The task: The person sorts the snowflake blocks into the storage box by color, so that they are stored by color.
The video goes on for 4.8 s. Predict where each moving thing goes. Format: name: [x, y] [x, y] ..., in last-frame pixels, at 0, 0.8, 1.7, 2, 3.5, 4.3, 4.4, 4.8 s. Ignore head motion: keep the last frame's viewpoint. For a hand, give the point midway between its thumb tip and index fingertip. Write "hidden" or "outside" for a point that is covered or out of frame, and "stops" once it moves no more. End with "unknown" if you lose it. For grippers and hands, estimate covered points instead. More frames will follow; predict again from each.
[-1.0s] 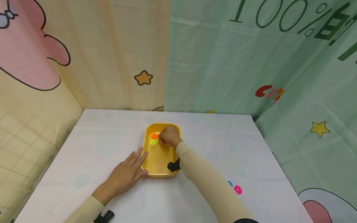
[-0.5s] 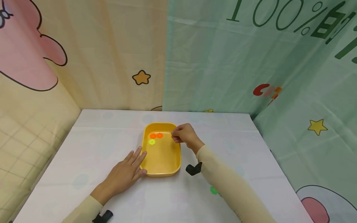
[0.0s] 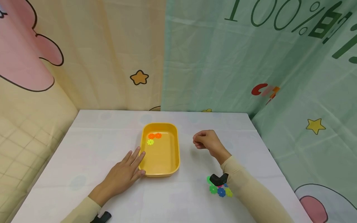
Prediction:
yellow snowflake block: [229, 192] [229, 192] [229, 192] [229, 192] [230, 190] [230, 169] [229, 166] [224, 156]
right hand: [193, 138] [221, 153] [229, 181] [229, 189] [231, 190] [231, 167] [230, 165] [227, 154]

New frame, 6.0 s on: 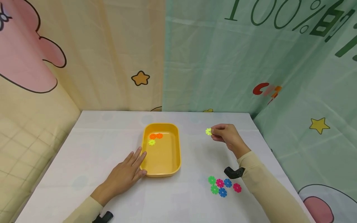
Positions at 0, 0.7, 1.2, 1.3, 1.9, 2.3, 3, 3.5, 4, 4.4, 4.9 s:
yellow snowflake block: [209, 132] [198, 126] [192, 123] [192, 123] [187, 124] [183, 126] [162, 132] [157, 138] [158, 141] stops
right hand: [211, 130] [199, 125] [193, 122] [193, 122] [188, 123] [183, 124] [163, 131] [158, 137] [159, 142] stops

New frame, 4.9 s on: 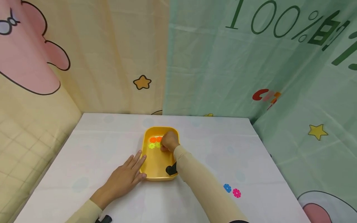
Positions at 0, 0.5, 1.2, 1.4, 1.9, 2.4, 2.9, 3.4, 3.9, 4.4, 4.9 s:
right hand: [160, 143] [161, 139] [181, 137] [189, 138] [206, 146] [220, 153] [222, 163] [218, 175] [211, 181] [209, 184] [209, 186]

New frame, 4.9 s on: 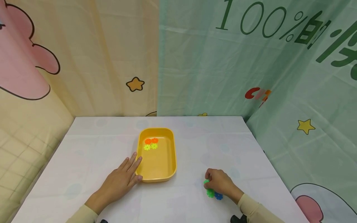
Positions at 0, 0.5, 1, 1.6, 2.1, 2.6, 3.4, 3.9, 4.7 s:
green snowflake block: [207, 183] [207, 183] [208, 175] [209, 162] [209, 154] [205, 145] [197, 137] [190, 134] [173, 133]
right hand: [205, 185] [204, 185] [208, 174] [210, 160] [209, 152] [206, 143] [197, 135] [190, 133] [173, 132]

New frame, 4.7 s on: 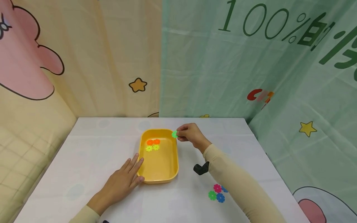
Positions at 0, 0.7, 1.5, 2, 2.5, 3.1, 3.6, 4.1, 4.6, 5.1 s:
green snowflake block: [175, 134] [163, 138] [151, 149] [150, 155] stops
right hand: [175, 133] [162, 136] [151, 149] [150, 154] [151, 153] [151, 152] [156, 142] [173, 137] [187, 144] [199, 152]

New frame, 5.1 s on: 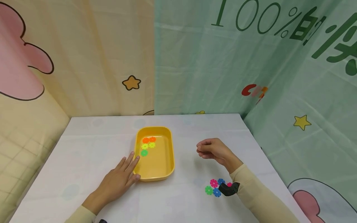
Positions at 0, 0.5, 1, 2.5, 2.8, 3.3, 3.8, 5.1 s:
green snowflake block: [209, 190] [209, 190] [209, 190] [210, 191] [209, 191] [209, 184] [215, 152] [195, 129]
right hand: [196, 148] [206, 158] [207, 174] [208, 195] [207, 193] [207, 182] [215, 150] [194, 127]

